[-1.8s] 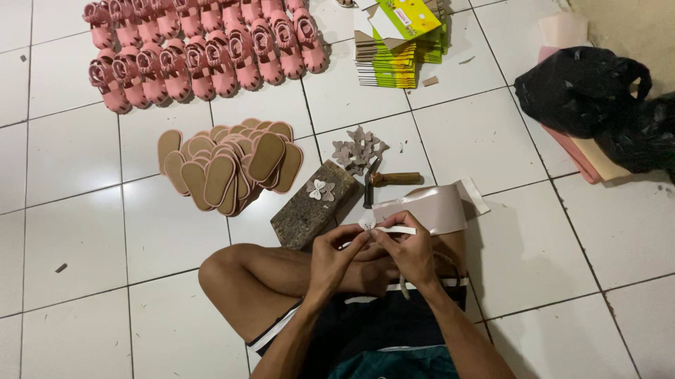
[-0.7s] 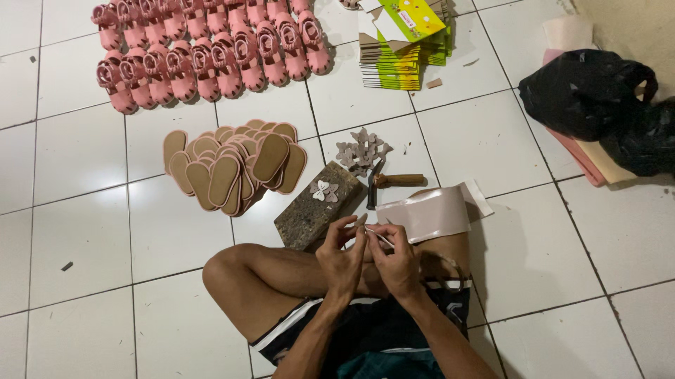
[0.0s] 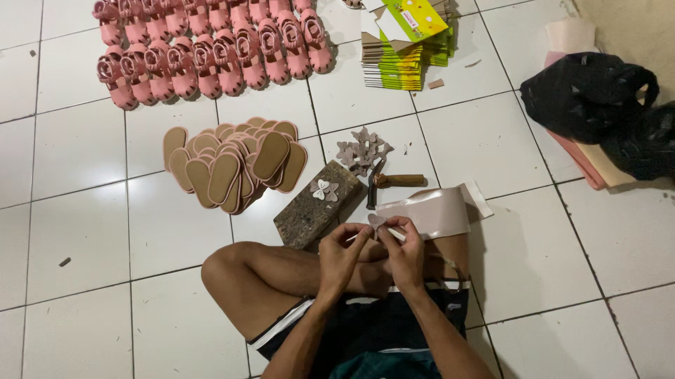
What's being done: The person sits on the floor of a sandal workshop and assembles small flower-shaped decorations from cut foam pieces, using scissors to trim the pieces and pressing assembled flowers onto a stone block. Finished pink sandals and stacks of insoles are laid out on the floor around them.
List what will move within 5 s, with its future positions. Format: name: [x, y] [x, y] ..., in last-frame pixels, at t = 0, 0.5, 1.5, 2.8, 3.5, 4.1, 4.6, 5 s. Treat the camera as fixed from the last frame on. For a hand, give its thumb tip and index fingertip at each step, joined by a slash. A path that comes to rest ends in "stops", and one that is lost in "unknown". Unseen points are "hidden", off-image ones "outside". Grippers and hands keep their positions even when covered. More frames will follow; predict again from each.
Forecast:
small butterfly-shaped cutout: [376, 223] [379, 250] [402, 217] [404, 226] [407, 228] [398, 236] stops
small butterfly-shaped cutout: [332, 193] [332, 193] [372, 219] [378, 226] [377, 229] [371, 219] [373, 218] [377, 221]
thin mauve-and-white strip: [392, 233] [385, 252] [391, 219] [395, 228] [394, 222] [384, 225] stops
left hand: [367, 232]/[368, 227] [363, 236]/[353, 226] [365, 231]/[360, 213] [372, 230]/[376, 230] [374, 232]/[376, 231] [370, 225]/[365, 211] [370, 224]/[363, 210] [374, 230]/[362, 200]
right hand: [381, 228]/[386, 224] [382, 262]/[381, 235] [387, 221]/[388, 214] [385, 230]/[392, 225] stops

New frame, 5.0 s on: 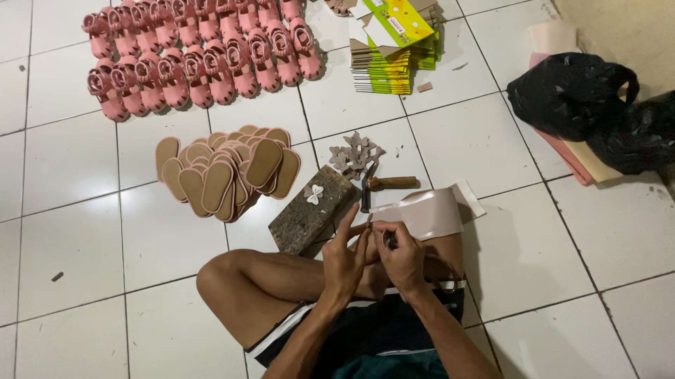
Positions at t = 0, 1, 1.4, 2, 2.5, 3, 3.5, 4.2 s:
large metal scissors: [394, 264] [394, 264] [394, 264] [434, 283] [415, 294] [414, 285] [412, 282] [411, 272]
small butterfly-shaped cutout: [390, 240] [381, 251] hidden hidden hidden hidden hidden hidden
small butterfly-shaped cutout: [369, 223] [375, 245] hidden hidden hidden hidden hidden hidden
left hand: [367, 232]/[354, 203] [369, 249]/[369, 250] [345, 238]/[343, 236] [383, 235]/[384, 221] [375, 249]/[377, 229] [377, 248]/[375, 228] [377, 247]/[376, 227] [381, 249]/[375, 217]
right hand: [376, 231]/[381, 226] [376, 242]/[374, 240] [392, 215]/[395, 203] [424, 306]/[432, 278] [396, 296]/[393, 310] [388, 291]/[396, 310] [391, 287]/[389, 304] [389, 278]/[391, 296]

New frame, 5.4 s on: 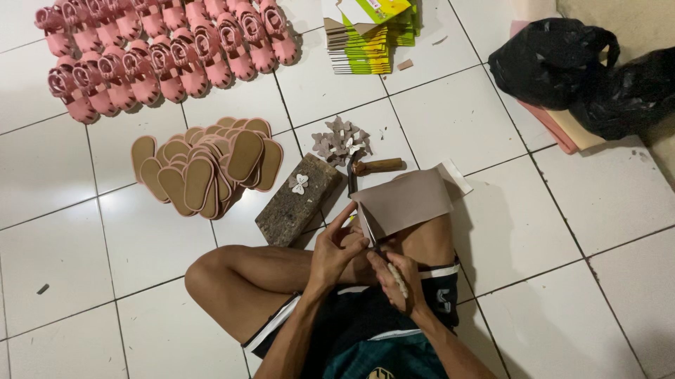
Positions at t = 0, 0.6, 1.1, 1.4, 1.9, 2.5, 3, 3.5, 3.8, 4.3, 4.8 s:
large metal scissors: [380, 253] [377, 247] [406, 250] [392, 239] stops
small butterfly-shaped cutout: [299, 184] [299, 184] [299, 184] [299, 184] [299, 184] [291, 191] [330, 224] [349, 232] [353, 233] [357, 226] [358, 227]
thin mauve-and-white strip: hidden [361, 227] [363, 254] [388, 265] [381, 225] [365, 217] [357, 215] [360, 227] [364, 230] [376, 224] [381, 224]
left hand: [368, 243]/[354, 202] [362, 249]/[353, 205] [362, 268]/[354, 236] [375, 267]/[372, 248] [290, 182]/[287, 179] [288, 184]/[281, 183] [320, 230]/[321, 225] [335, 238]/[336, 232] [340, 238]/[339, 235] [341, 234]/[347, 232] [352, 232]/[355, 231]
right hand: [370, 254]/[379, 275] [366, 245]/[366, 263] [409, 268]/[419, 245] [392, 256]/[386, 245] [376, 226]/[376, 219] [359, 219]/[359, 212] [351, 217]/[351, 213] [348, 232]/[350, 225] [351, 233]/[355, 228] [359, 225]/[364, 222] [363, 228]/[370, 222]

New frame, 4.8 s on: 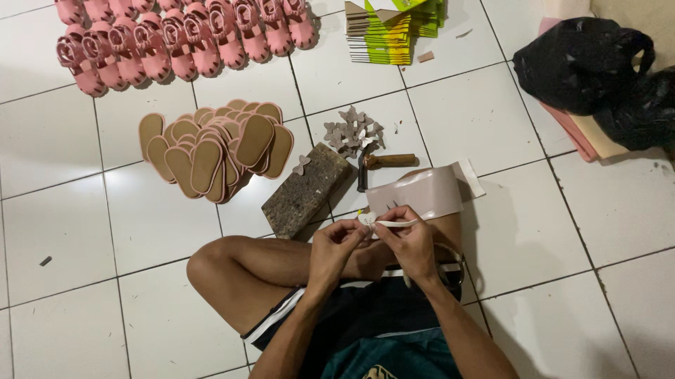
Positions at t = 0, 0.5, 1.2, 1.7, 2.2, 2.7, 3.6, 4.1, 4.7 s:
small butterfly-shaped cutout: [367, 222] [368, 227] [358, 217] [360, 220] [372, 212] [375, 245] [391, 206] stops
small butterfly-shaped cutout: [302, 164] [302, 164] [302, 164] [302, 164] [302, 164] [302, 164] [365, 203] [367, 206] [371, 207]
thin mauve-and-white strip: [394, 223] [394, 222] [379, 228] [377, 234] [381, 222] [380, 247] [382, 205] stops
left hand: [364, 229]/[366, 228] [364, 230]/[364, 226] [358, 225]/[350, 214] [361, 224]/[346, 212] [362, 224]/[363, 216] [362, 249]/[361, 244] [353, 211]/[355, 202] [361, 217]/[359, 209] [364, 220]/[364, 213]
right hand: [376, 225]/[382, 220] [376, 225]/[381, 217] [367, 226]/[371, 219] [366, 226]/[372, 220] [379, 217]/[380, 213] [367, 255]/[365, 228] [379, 204]/[380, 199] [376, 210]/[380, 204] [376, 211]/[384, 205]

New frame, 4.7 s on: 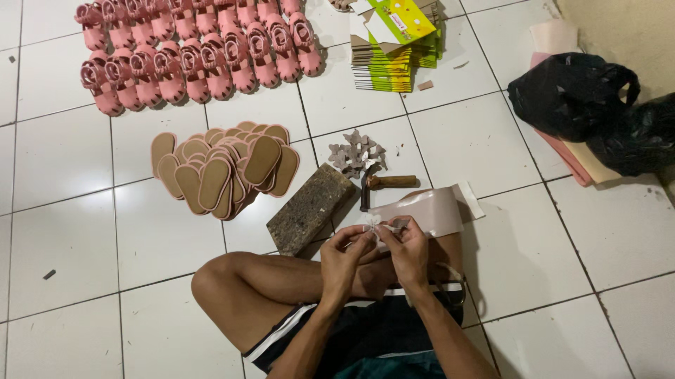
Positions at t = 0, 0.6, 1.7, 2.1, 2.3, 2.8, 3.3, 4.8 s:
small butterfly-shaped cutout: [395, 226] [390, 230] [385, 227] [378, 237] [376, 242] [378, 236] [379, 230] hidden
small butterfly-shaped cutout: [373, 225] [365, 236] [361, 236] [353, 229] [352, 230] [357, 231] [366, 225] hidden
thin mauve-and-white strip: [387, 226] [378, 234] [374, 230] [368, 232] [365, 239] [367, 239] [372, 231] hidden
left hand: [368, 236]/[368, 230] [358, 240]/[359, 238] [356, 240]/[357, 239] [354, 234]/[348, 224] [352, 233]/[344, 223] [356, 239]/[337, 207] [359, 235]/[359, 232] [320, 226]/[283, 184]
right hand: [380, 228]/[388, 223] [371, 237]/[379, 228] [370, 232]/[374, 223] [361, 236]/[368, 226] [359, 242]/[365, 232] [364, 239]/[368, 231] [370, 233]/[373, 224] [369, 222]/[372, 212]

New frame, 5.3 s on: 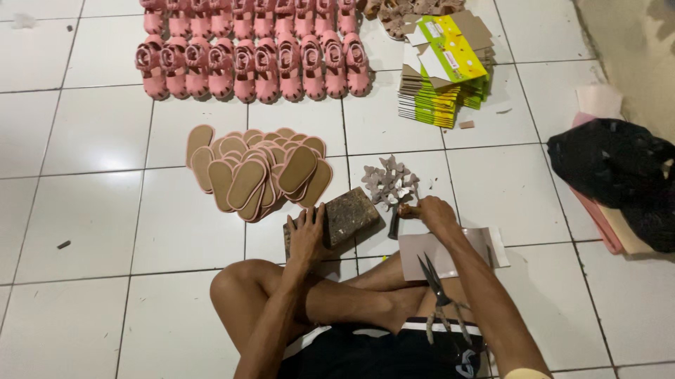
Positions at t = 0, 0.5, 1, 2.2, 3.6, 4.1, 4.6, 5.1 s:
large metal scissors: [441, 297] [441, 297] [441, 297] [515, 324] [512, 318] [506, 322] [513, 315] [463, 315]
wooden-handled hammer: [409, 212] [426, 205] [326, 224] [333, 225] stops
glossy mauve sheet: [445, 253] [445, 253] [445, 253] [488, 299] outside stops
small butterfly-shaped cutout: hidden [424, 187] [424, 187] [424, 187] [424, 187] [421, 186] [462, 223] [449, 246]
left hand: [339, 251]/[323, 192] [334, 252]/[315, 197] [322, 224]/[315, 198] [508, 285]/[505, 286] [469, 175]/[453, 169] [453, 183]/[454, 165] [489, 217]/[486, 213] [478, 251]/[482, 247]
right hand: [413, 208]/[412, 207] [428, 203]/[434, 208] [325, 225]/[324, 208] [539, 322]/[523, 317] [522, 308]/[527, 300] [512, 342]/[521, 315] [514, 314]/[526, 306] [470, 342]/[491, 314]

